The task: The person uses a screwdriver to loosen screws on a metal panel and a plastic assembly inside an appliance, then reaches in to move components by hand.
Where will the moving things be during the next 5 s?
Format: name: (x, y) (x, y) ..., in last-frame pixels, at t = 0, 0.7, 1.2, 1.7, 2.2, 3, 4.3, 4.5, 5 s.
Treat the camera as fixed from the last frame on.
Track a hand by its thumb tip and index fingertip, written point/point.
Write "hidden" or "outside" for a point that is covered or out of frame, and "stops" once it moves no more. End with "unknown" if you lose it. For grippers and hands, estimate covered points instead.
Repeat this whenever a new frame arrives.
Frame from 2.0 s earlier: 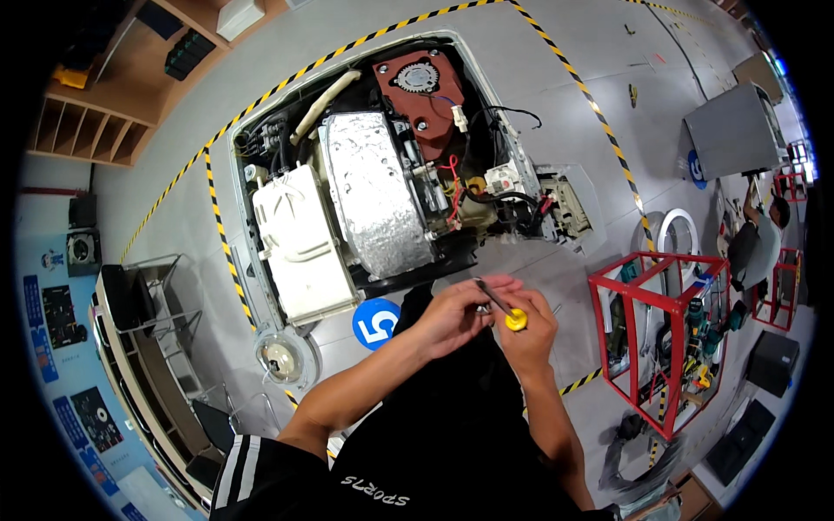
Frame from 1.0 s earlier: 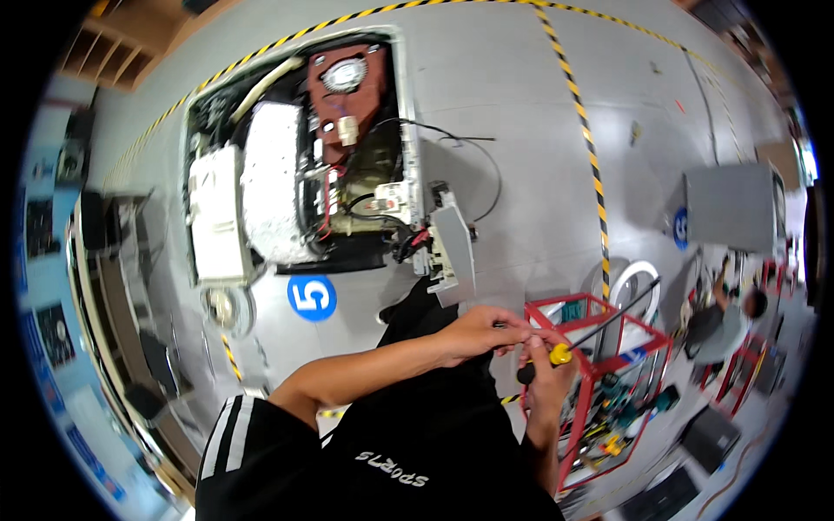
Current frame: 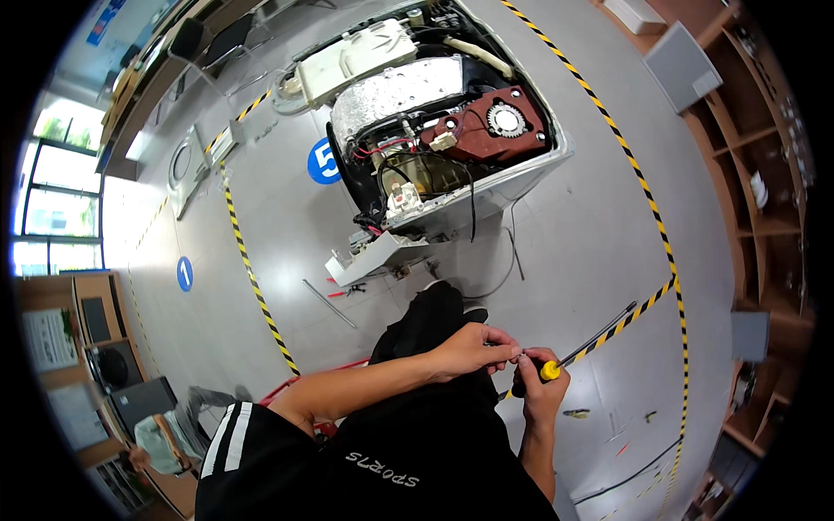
long screwdriver with yellow and black handle: (554, 369) (585, 202) (577, 149) (598, 127) (585, 134) (537, 74) (566, 79) (588, 103) (598, 121)
small silver screw: (520, 352) (549, 203) (548, 163) (580, 146) (562, 150) (514, 86) (543, 86) (564, 108) (577, 122)
left hand: (518, 348)/(518, 356) (541, 203)/(548, 213) (543, 161)/(548, 167) (576, 147)/(578, 151) (557, 148)/(560, 153) (502, 146)/(519, 152) (474, 76)/(462, 81) (480, 70)/(462, 66) (480, 69)/(464, 59)
right hand: (523, 359)/(526, 354) (553, 211)/(552, 206) (553, 166)/(551, 162) (585, 145)/(582, 144) (566, 151)/(564, 152) (518, 85)/(518, 88) (547, 84)/(549, 88) (567, 106)/(570, 111) (579, 121)/(581, 125)

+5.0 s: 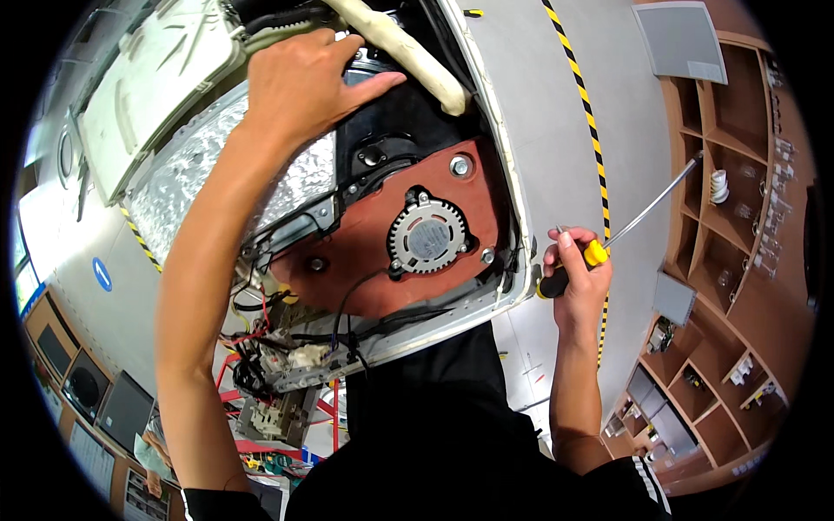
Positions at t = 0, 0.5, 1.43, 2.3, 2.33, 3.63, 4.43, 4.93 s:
long screwdriver with yellow and black handle: (597, 253) (593, 280) (509, 307) (458, 317) (461, 316) (483, 298) (473, 276) (553, 271)
small silver screw: (560, 231) (550, 260) (455, 289) hidden hidden hidden hidden (496, 268)
left hand: (392, 82)/(358, 48) (351, 97)/(335, 58) (344, 94)/(335, 53) (332, 88)/(331, 53) (332, 88)/(330, 53) (331, 106)/(328, 56) (360, 87)/(345, 53) (355, 71)/(350, 41)
right hand: (566, 238)/(565, 234) (552, 268)/(556, 264) (461, 304)/(468, 294) (446, 299)/(455, 287) (447, 298)/(456, 286) (457, 285)/(466, 269) (460, 268)/(465, 252) (506, 276)/(501, 263)

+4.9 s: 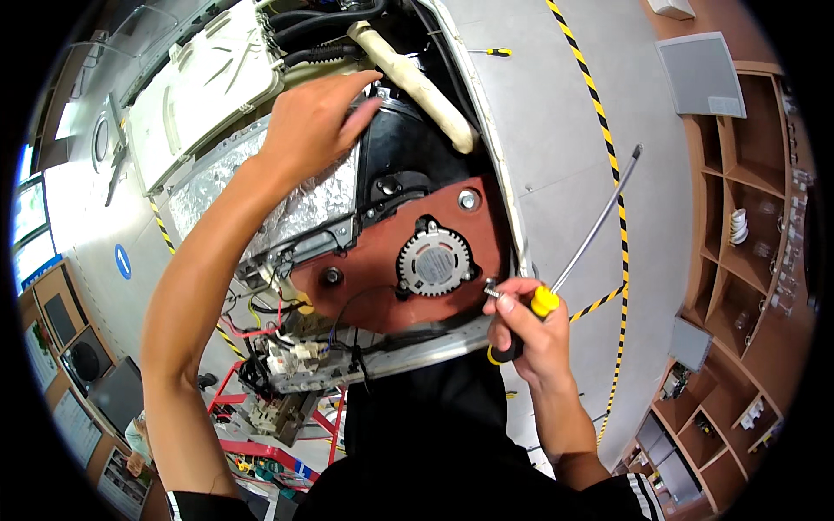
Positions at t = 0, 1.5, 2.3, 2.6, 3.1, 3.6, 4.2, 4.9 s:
long screwdriver with yellow and black handle: (546, 300) (543, 430) (573, 433) (574, 431) (540, 432) (527, 410) (523, 402) (494, 394)
small silver screw: (493, 293) (439, 380) (473, 400) (472, 392) (429, 348) (423, 323) (420, 320) (387, 349)
left hand: (379, 107)/(376, 79) (419, 378)/(433, 378) (458, 395)/(469, 392) (457, 389)/(469, 383) (416, 349)/(432, 341) (418, 328)/(433, 318) (420, 326)/(435, 316) (426, 329)/(444, 320)
right hand: (501, 301)/(497, 289) (534, 440)/(536, 422) (564, 439)/(565, 421) (566, 437)/(564, 416) (584, 471)/(572, 439) (568, 440)/(551, 446) (567, 432)/(546, 438) (535, 421)/(516, 424)

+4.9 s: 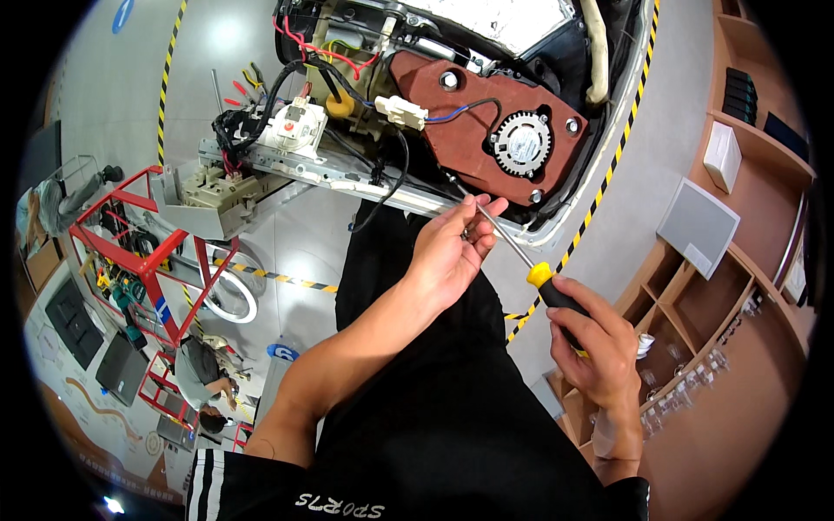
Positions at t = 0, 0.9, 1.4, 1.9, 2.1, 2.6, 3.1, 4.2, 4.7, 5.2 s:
long screwdriver with yellow and black handle: (540, 275) (517, 252) (513, 245) (505, 244) (518, 239) (505, 242) (511, 236) (515, 228) (508, 242) (506, 242)
small silver screw: (452, 178) (438, 182) (424, 178) (417, 177) hidden hidden hidden hidden hidden hidden
left hand: (469, 195)/(484, 199) (474, 193)/(492, 195) (474, 186)/(497, 189) (471, 184)/(493, 192) (471, 181)/(493, 191) (472, 178)/(498, 186) (471, 178)/(499, 187) (467, 178)/(493, 185) (471, 180)/(495, 192) (471, 182)/(498, 191)
right hand: (559, 322)/(558, 310) (562, 329)/(562, 291) (560, 323)/(555, 283) (539, 321)/(563, 273) (546, 317)/(589, 258) (542, 320)/(580, 277) (557, 313)/(593, 264) (547, 317)/(578, 261) (543, 313)/(556, 267) (544, 302)/(542, 263)

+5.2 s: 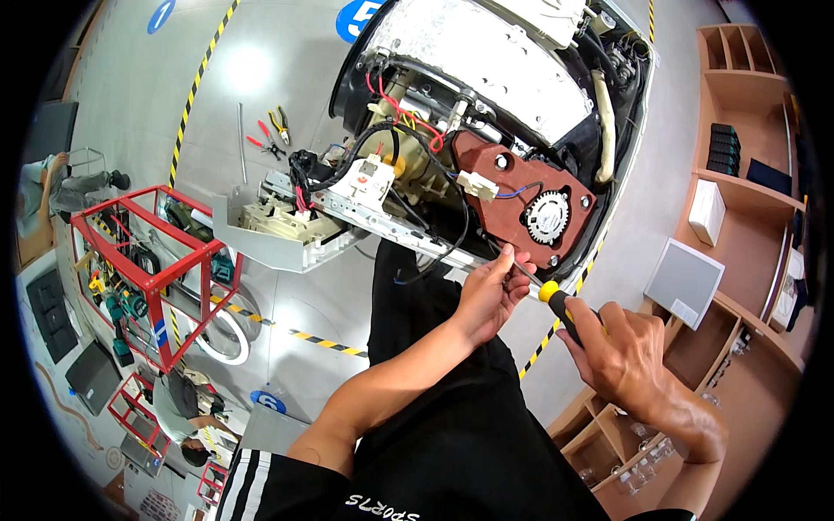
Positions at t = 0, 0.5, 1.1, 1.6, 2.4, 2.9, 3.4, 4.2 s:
long screwdriver with yellow and black handle: (549, 292) (552, 289) (593, 321) (571, 371) (547, 391) (542, 384) stops
small dark screw: hidden hidden hidden (494, 273) (486, 303) (477, 297) stops
left hand: (507, 247)/(526, 256) (498, 270)/(514, 272) (474, 271)/(487, 263) (479, 265)/(488, 267) (478, 293)/(487, 296) (469, 289)/(478, 291) (459, 284)/(470, 283) (466, 288)/(479, 285)
right hand: (576, 336)/(577, 305) (568, 337)/(580, 310) (607, 363)/(624, 337) (580, 401)/(591, 381) (547, 419)/(567, 403) (547, 413)/(563, 398) (546, 410)/(562, 393) (546, 417)/(559, 394)

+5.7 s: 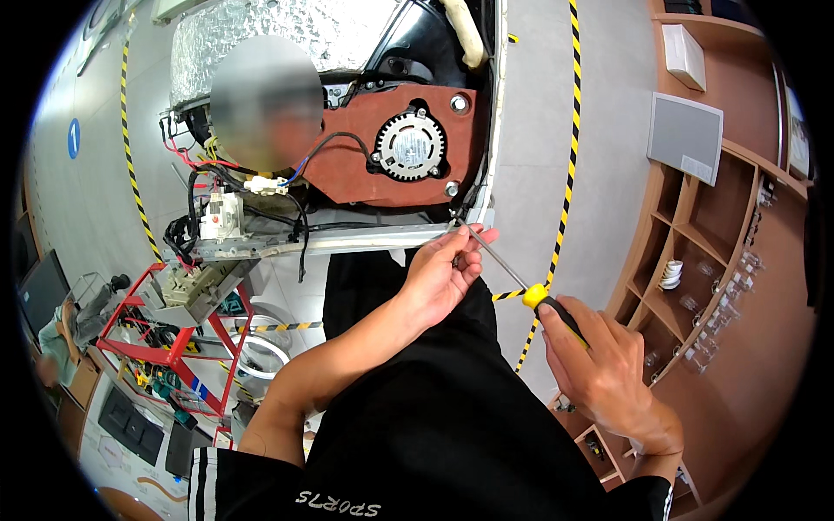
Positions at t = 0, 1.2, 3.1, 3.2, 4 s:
long screwdriver with yellow and black handle: (534, 296) (496, 255) (491, 250) (495, 248) (511, 245)
small dark screw: (455, 215) (433, 206) (437, 221) stops
left hand: (464, 227)/(480, 229) (467, 219)/(490, 226) (472, 212)/(495, 214) stops
right hand: (569, 338)/(555, 309) (541, 300)/(518, 257) (545, 311)/(560, 262) (555, 310)/(568, 267) (544, 299)/(566, 264)

